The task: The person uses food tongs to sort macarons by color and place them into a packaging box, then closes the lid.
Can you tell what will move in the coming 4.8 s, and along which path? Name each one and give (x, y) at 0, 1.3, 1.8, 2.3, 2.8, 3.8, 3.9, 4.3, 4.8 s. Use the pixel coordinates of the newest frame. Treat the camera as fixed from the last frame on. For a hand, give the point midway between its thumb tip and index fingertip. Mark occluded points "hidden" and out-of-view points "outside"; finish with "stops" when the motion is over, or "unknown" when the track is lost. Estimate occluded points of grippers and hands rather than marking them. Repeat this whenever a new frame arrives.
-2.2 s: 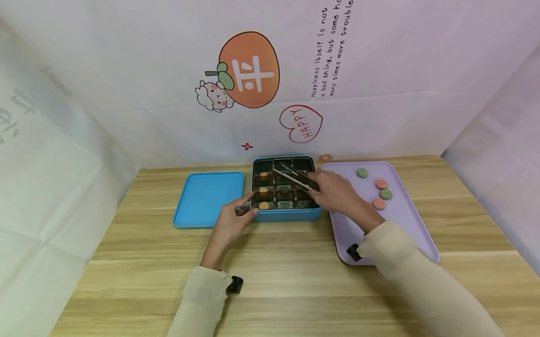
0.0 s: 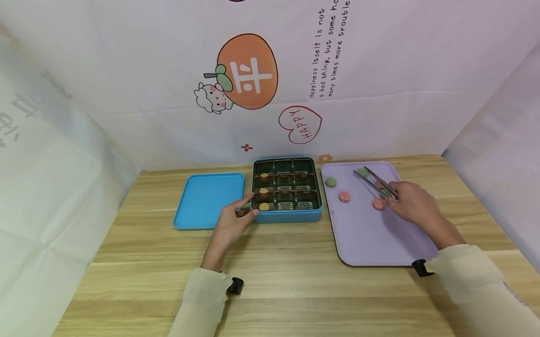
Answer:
metal food tongs: (379, 184) (379, 184) (376, 182) (370, 182) (354, 186) (317, 214) stops
green macaron: (362, 172) (361, 170) (356, 166) (347, 164) (330, 168) (289, 199) (289, 199) (288, 199) (285, 205)
right hand: (396, 200) (393, 196) (390, 198) (384, 193) (370, 195) (333, 219) stops

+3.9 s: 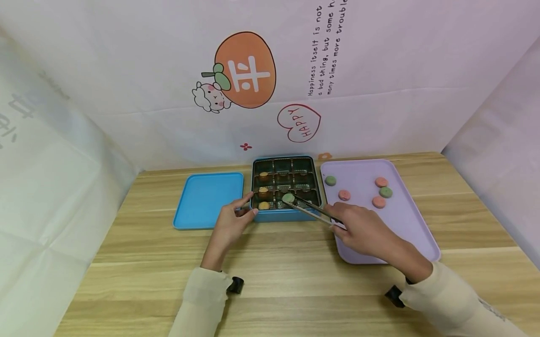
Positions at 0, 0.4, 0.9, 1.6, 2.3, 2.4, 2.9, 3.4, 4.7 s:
metal food tongs: (316, 213) (316, 212) (317, 212) (323, 207) (350, 188) (352, 189) (351, 189) (350, 191) (354, 186)
right hand: (332, 218) (332, 217) (332, 218) (338, 216) (365, 200) (367, 199) (366, 201) (365, 204) (372, 201)

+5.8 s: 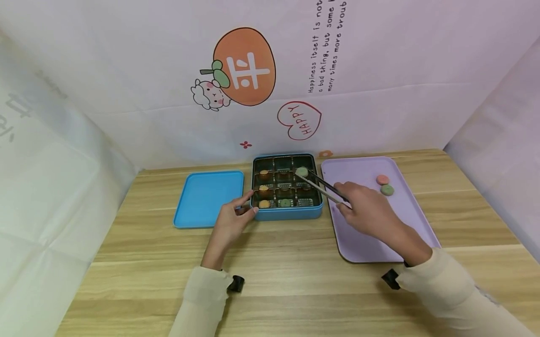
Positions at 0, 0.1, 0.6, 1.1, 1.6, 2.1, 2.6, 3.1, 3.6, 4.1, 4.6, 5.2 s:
metal food tongs: (327, 190) (324, 191) (311, 192) (310, 192) (311, 191) (317, 192) (343, 192) (384, 197) (408, 205) (409, 207) (411, 206) (404, 200)
green macaron: (302, 172) (299, 173) (288, 177) (287, 177) (285, 187) stops
right hand: (341, 196) (338, 197) (326, 197) (325, 196) (327, 197) (332, 200) (359, 207) (402, 214) (425, 216) (427, 225) (429, 224) (419, 214)

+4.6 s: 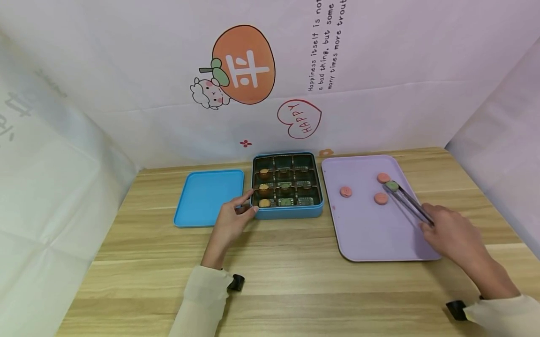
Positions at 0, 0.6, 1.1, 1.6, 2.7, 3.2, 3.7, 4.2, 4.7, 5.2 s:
metal food tongs: (412, 205) (405, 199) (373, 189) (333, 183) (300, 175) (301, 174) (310, 175) (349, 182) (363, 194) (364, 206)
green macaron: (392, 185) (384, 178) (351, 170) (311, 166) (284, 164) (285, 173) stops
right hand: (430, 223) (420, 213) (388, 206) (350, 197) (316, 178) (318, 179) (327, 181) (368, 197) (381, 210) (385, 224)

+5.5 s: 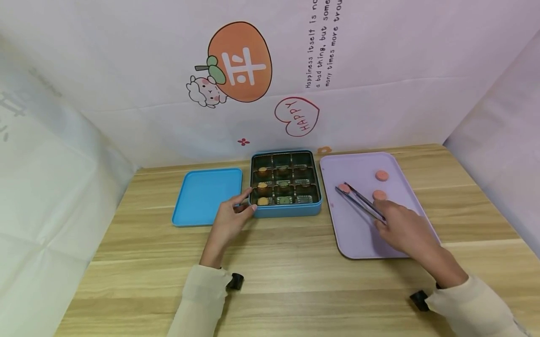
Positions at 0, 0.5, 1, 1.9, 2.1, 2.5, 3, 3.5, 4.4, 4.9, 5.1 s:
metal food tongs: (364, 205) (364, 204) (359, 200) (333, 208) (333, 209) (334, 208) (344, 206) (384, 212) (401, 214) stops
pink macaron: (344, 188) (343, 186) (336, 181) (309, 190) (309, 191) (306, 199) stops
right hand: (383, 222) (383, 222) (377, 218) (348, 216) (348, 217) (349, 217) (360, 219) (401, 228) (420, 226) (416, 224) (415, 225)

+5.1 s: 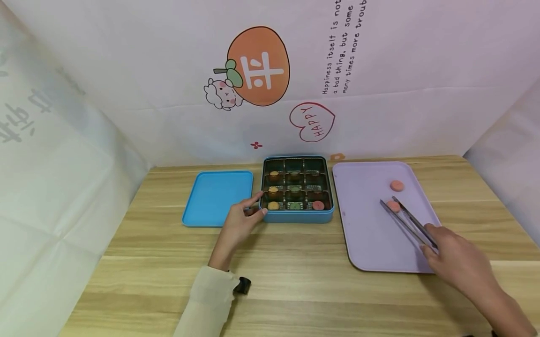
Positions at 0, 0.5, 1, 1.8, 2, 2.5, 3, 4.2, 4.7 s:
metal food tongs: (412, 226) (407, 223) (387, 209) (338, 196) (337, 196) (335, 195) (334, 194) (364, 188) (397, 194)
pink macaron: (393, 206) (387, 202) (366, 190) (320, 179) (319, 180) (317, 179) (316, 189) stops
right hand: (431, 238) (426, 235) (403, 223) (356, 205) (353, 206) (351, 203) (350, 201) (382, 204) (417, 212)

